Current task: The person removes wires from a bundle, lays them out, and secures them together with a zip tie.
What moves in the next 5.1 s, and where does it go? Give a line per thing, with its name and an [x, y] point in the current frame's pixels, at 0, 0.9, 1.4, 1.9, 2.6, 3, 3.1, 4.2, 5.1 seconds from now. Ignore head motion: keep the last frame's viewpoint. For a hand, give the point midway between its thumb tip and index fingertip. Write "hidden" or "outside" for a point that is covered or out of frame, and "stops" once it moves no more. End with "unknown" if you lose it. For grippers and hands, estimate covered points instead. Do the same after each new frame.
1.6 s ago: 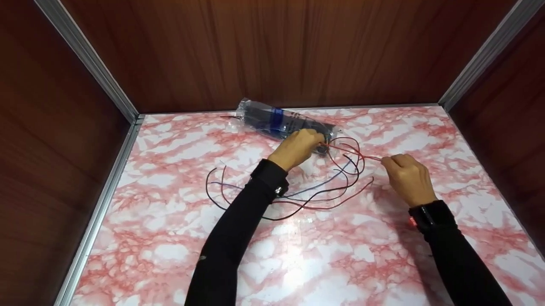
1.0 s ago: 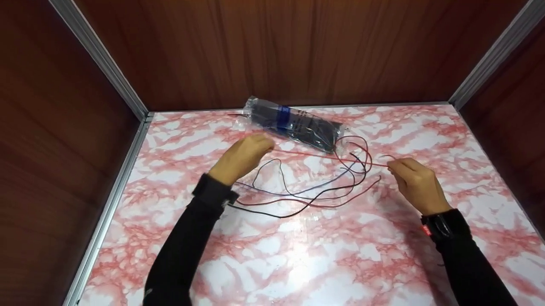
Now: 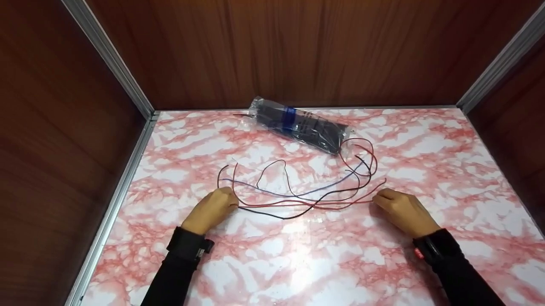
red wire: [361, 139] [361, 139] [361, 139] [361, 139] [362, 138] [359, 141] [359, 141] [360, 135] [362, 167]
left hand: [241, 204] [246, 202] [249, 203] [251, 206] [257, 193] [278, 164] [285, 159] [335, 159] [325, 151]
right hand: [380, 201] [374, 193] [375, 191] [377, 188] [356, 170] [360, 159] [358, 159] [356, 164] [388, 168]

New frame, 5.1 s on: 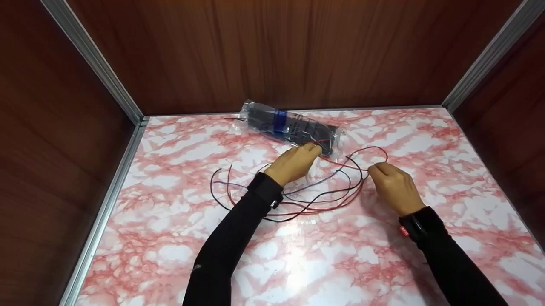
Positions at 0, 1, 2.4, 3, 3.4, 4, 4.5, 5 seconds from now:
red wire: [353, 167] [304, 166] [300, 208] [297, 213] stops
thin black wire: [300, 201] [300, 201] [300, 201] [300, 201] [291, 198] [295, 196] [294, 180] [292, 185]
left hand: [317, 153] [241, 164] [225, 210] [231, 200] [273, 179] [273, 176] [255, 175] [229, 186]
right hand: [379, 168] [377, 166] [380, 202] [373, 190] [342, 187] [326, 201] [341, 182] [365, 184]

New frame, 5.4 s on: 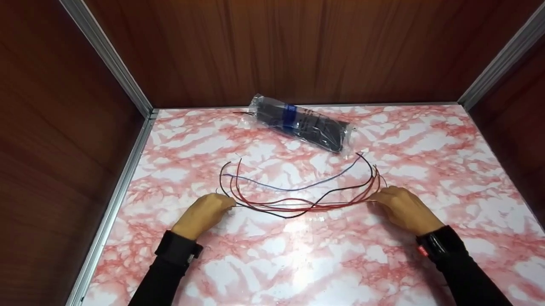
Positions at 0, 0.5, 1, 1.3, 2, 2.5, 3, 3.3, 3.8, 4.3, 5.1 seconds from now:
black zip tie: hidden hidden hidden hidden hidden hidden hidden [351, 144] [373, 166] [385, 180] [373, 221]
left hand: [236, 205] [244, 199] [242, 197] [243, 193] [238, 195] [240, 197] [241, 196] [239, 196] [243, 195] [251, 190] [254, 192]
right hand: [376, 200] [374, 197] [376, 191] [369, 160] [348, 137] [348, 143] [352, 147] [366, 145] [404, 177] [434, 186] [436, 212]

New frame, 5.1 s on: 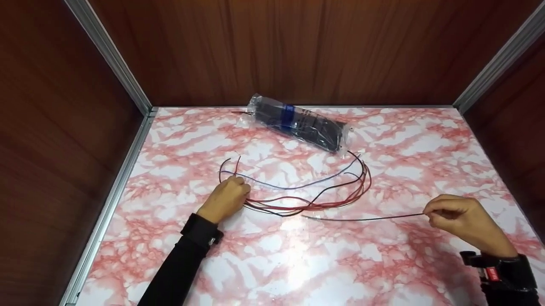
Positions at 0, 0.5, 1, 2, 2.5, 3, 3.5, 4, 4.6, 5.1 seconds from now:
black zip tie: [368, 219] [370, 222] [356, 235] [345, 241] [375, 237] [363, 232] [364, 234] [365, 239] [350, 240] [338, 233]
left hand: [251, 190] [253, 190] [256, 190] [294, 210] [301, 216] [306, 222] [330, 236] [331, 234] [327, 231] [325, 230]
right hand: [430, 212] [433, 214] [413, 210] [402, 228] [417, 230] [424, 229] [420, 230] [419, 230] [363, 236] [349, 235]

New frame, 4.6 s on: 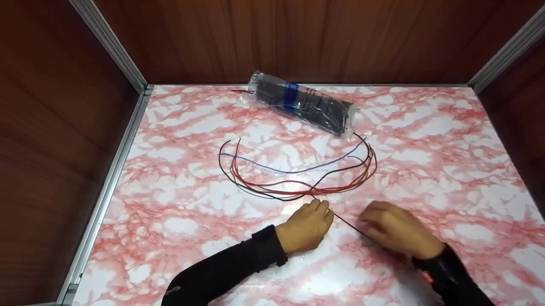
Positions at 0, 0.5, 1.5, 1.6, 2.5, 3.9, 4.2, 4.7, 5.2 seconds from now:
black zip tie: [353, 226] [340, 218] [334, 203] [333, 202] [315, 192] [313, 189] stops
left hand: [330, 217] [327, 216] [294, 179] [293, 179] [293, 190] [295, 170] [293, 170] [291, 170] [293, 166]
right hand: [366, 222] [352, 220] [359, 214] [358, 212] [338, 204] [332, 200] [331, 200] [330, 199] [325, 196]

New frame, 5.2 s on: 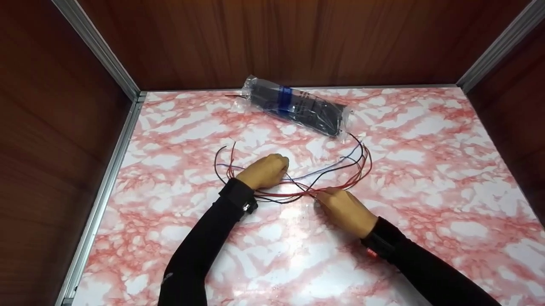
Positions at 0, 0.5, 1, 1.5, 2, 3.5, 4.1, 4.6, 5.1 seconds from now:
left hand: [289, 169] [290, 169] [289, 158] [293, 160] [292, 163] [301, 166] [308, 165] [310, 165] [313, 163]
right hand: [323, 199] [321, 197] [337, 205] [333, 195] [336, 192] [332, 164] [327, 170] [324, 173] [323, 174]

